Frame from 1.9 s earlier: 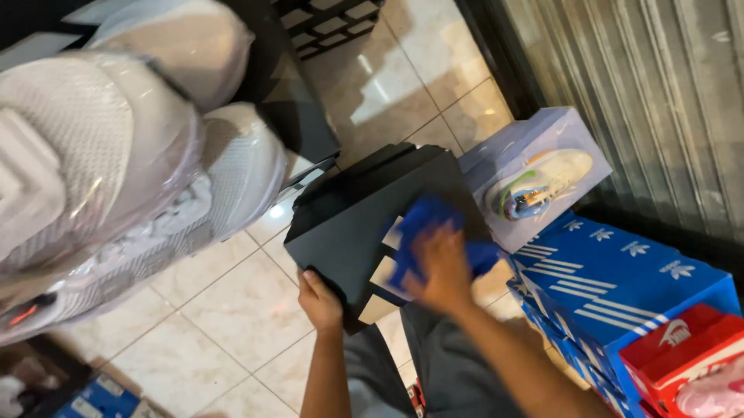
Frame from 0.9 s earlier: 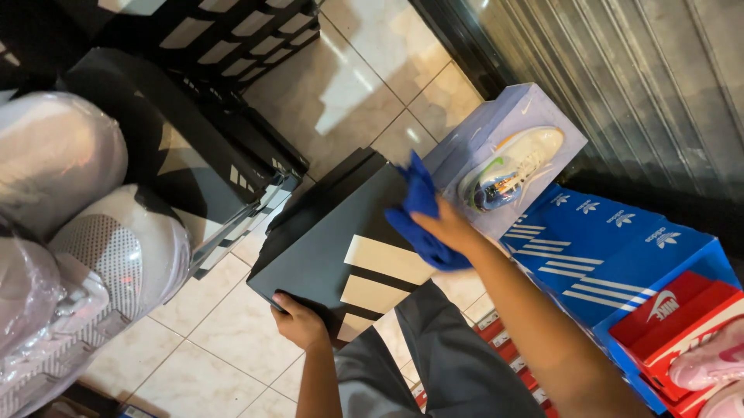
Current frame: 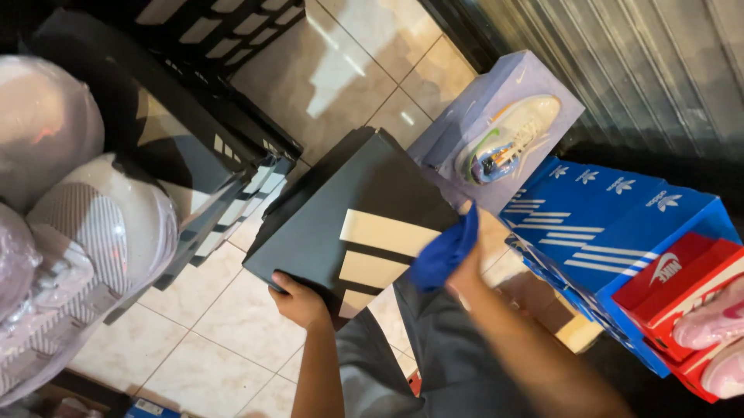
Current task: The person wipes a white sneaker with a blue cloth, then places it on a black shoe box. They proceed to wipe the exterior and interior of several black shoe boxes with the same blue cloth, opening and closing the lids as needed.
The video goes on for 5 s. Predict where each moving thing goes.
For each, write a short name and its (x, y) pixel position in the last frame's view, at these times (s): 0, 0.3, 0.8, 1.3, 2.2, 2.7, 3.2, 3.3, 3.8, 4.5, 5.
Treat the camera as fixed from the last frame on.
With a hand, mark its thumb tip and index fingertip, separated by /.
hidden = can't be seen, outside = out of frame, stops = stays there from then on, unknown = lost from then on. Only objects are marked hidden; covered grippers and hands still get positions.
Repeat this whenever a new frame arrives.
blue cloth: (445, 253) (366, 291) (363, 291) (384, 377) (283, 311) (286, 299) (328, 413) outside (262, 292) (244, 242) (249, 216)
black Adidas shoe box: (351, 230) (351, 221) (349, 214) (349, 226) (342, 256) (341, 256) (354, 284) (365, 291) (335, 253) (341, 247) (341, 243)
left hand: (276, 270)/(277, 273) (278, 267)/(281, 272) (279, 263)/(277, 268) (309, 370)/(296, 333) (255, 304)/(261, 286) (254, 294)/(258, 277) (302, 375)/(320, 372) (285, 392)/(305, 379) (303, 277)/(242, 298) (294, 238)/(253, 236) (293, 208)/(262, 200)
right hand: (472, 223)/(458, 215) (469, 211)/(447, 200) (401, 269)/(377, 263) (382, 351)/(372, 354) (380, 230)/(403, 161) (379, 228)/(407, 160) (404, 247)/(408, 188) (419, 231)/(414, 187) (413, 168)/(409, 142) (410, 189)/(404, 168) (408, 188)/(404, 170)

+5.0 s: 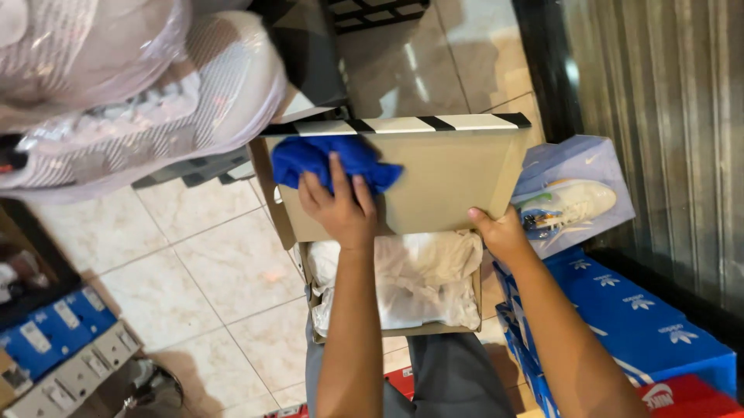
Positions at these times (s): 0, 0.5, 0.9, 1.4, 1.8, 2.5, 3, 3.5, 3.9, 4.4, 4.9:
blue cloth: (329, 164) (349, 157) (463, 182) (425, 169) (298, 183) (301, 179) (385, 163) (438, 178) (288, 310) (285, 359) (274, 296)
black Adidas shoe box: (393, 230) (386, 234) (381, 234) (375, 245) (389, 241) (389, 239) (394, 240) (398, 230) (390, 235) (387, 301) (395, 275)
left hand: (368, 177)/(350, 157) (382, 178)/(366, 169) (469, 203)/(473, 190) (442, 196)/(446, 181) (338, 204)/(326, 193) (339, 200)/(325, 182) (404, 192)/(404, 187) (448, 205)/(455, 196) (289, 335)/(295, 320) (263, 325)/(285, 312) (282, 303)/(293, 295)
right hand: (470, 212)/(473, 196) (466, 214)/(469, 199) (463, 214)/(462, 198) (457, 222)/(463, 208) (466, 216)/(474, 204) (467, 215)/(472, 200) (467, 218)/(471, 207) (478, 206)/(484, 190) (469, 223)/(485, 208) (472, 279)/(477, 272) (490, 237)/(484, 225)

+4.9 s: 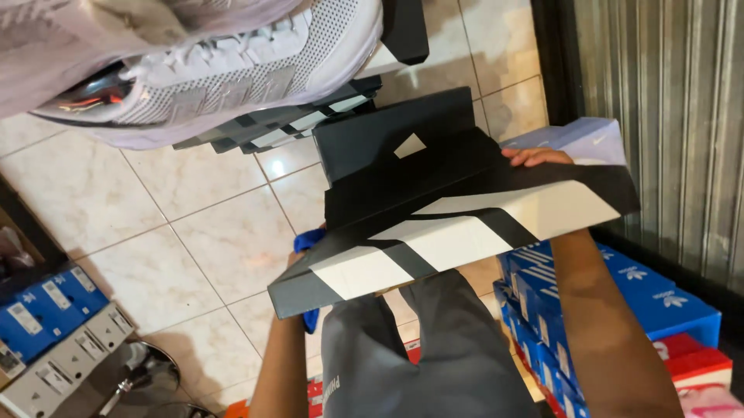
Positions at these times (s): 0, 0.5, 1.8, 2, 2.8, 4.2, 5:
blue cloth: (308, 246) (313, 271) (341, 277) (361, 271) (494, 158) (477, 145) (473, 158)
black Adidas shoe box: (436, 218) (441, 189) (428, 199) (446, 194) (565, 96) (517, 90) (514, 92)
left hand: (317, 254)/(328, 245) (278, 232)/(288, 220) (352, 245)/(345, 233) (364, 248)/(357, 246) (501, 130)/(485, 136) (463, 122)/(457, 124) (465, 133)/(451, 133)
right hand: (532, 178)/(524, 168) (540, 141)/(530, 130) (490, 198)/(506, 174) (513, 185)/(525, 161) (609, 87)/(617, 77) (550, 101)/(558, 79) (549, 104)/(579, 92)

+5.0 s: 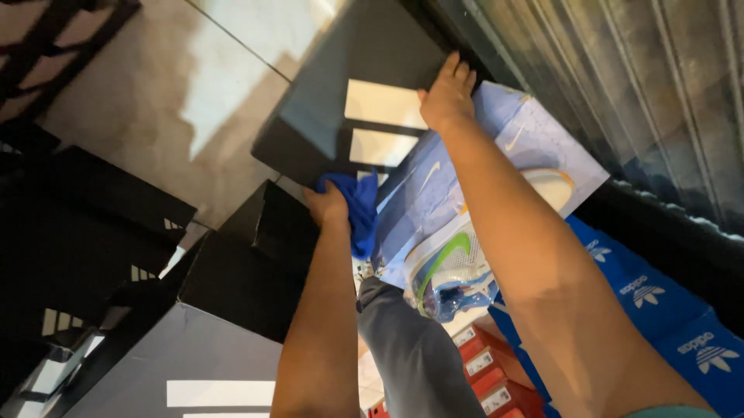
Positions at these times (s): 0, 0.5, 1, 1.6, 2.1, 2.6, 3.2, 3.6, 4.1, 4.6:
blue cloth: (356, 209) (363, 214) outside (125, 381) outside outside outside (125, 287) outside outside
black Adidas shoe box: (360, 99) (361, 102) (330, 146) stops
black Adidas shoe box: (198, 369) (198, 369) (198, 369) (171, 286) (178, 271) (154, 302) (161, 331) (188, 324) (186, 303) (159, 334)
left hand: (326, 182)/(310, 185) (333, 187)/(301, 190) outside outside outside/(5, 416) outside outside outside outside/(5, 415) outside
right hand: (423, 92)/(459, 54) (432, 113)/(458, 63) outside/(332, 398) (123, 414)/(64, 387) outside outside outside (36, 307)/(118, 277) outside outside

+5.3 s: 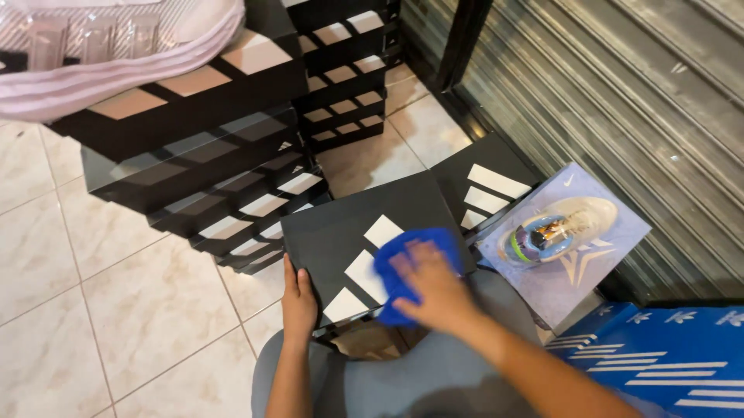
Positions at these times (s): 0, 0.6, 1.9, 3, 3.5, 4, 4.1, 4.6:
blue cloth: (415, 265) (445, 234) (338, 304) (347, 295) (284, 278) (298, 297) (282, 263) (318, 348)
left hand: (302, 268)/(286, 251) (308, 270)/(286, 254) (307, 271)/(284, 253) (365, 340)/(321, 272) (285, 281)/(283, 275) (309, 297)/(298, 292) (290, 265)/(286, 263) (308, 347)/(322, 348)
right hand: (392, 300)/(392, 254) (438, 218)/(443, 209) (356, 292)/(353, 293) (361, 289)/(355, 276) (399, 232)/(429, 197) (398, 231)/(428, 197) (397, 233)/(428, 199) (406, 238)/(433, 199)

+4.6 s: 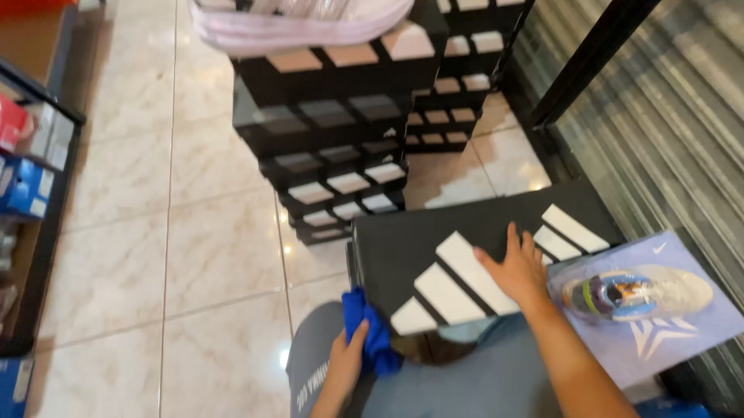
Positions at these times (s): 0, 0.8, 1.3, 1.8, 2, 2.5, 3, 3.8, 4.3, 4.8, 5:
blue cloth: (369, 330) (427, 141) (434, 126) (369, 151) (446, 153) (392, 160) (385, 140) (478, 148) (431, 154) (369, 164) (474, 147)
black Adidas shoe box: (448, 265) (438, 204) (435, 196) (442, 206) (435, 211) (437, 208) (441, 209) (431, 216) stops
left hand: (362, 325)/(371, 332) (454, 177)/(444, 134) (461, 164)/(454, 121) (397, 174)/(379, 138) (466, 194)/(454, 160) (427, 191)/(408, 153) (412, 173)/(399, 133) (490, 180)/(492, 140) (458, 185)/(448, 156) (407, 186)/(384, 152) (489, 178)/(485, 139)
right hand: (480, 255)/(516, 226) (506, 190)/(521, 145) (503, 187)/(513, 140) (507, 191)/(516, 142) (504, 198)/(509, 149) (508, 196)/(511, 145) (508, 198)/(516, 148) (506, 201)/(513, 152) (508, 203)/(516, 156) stops

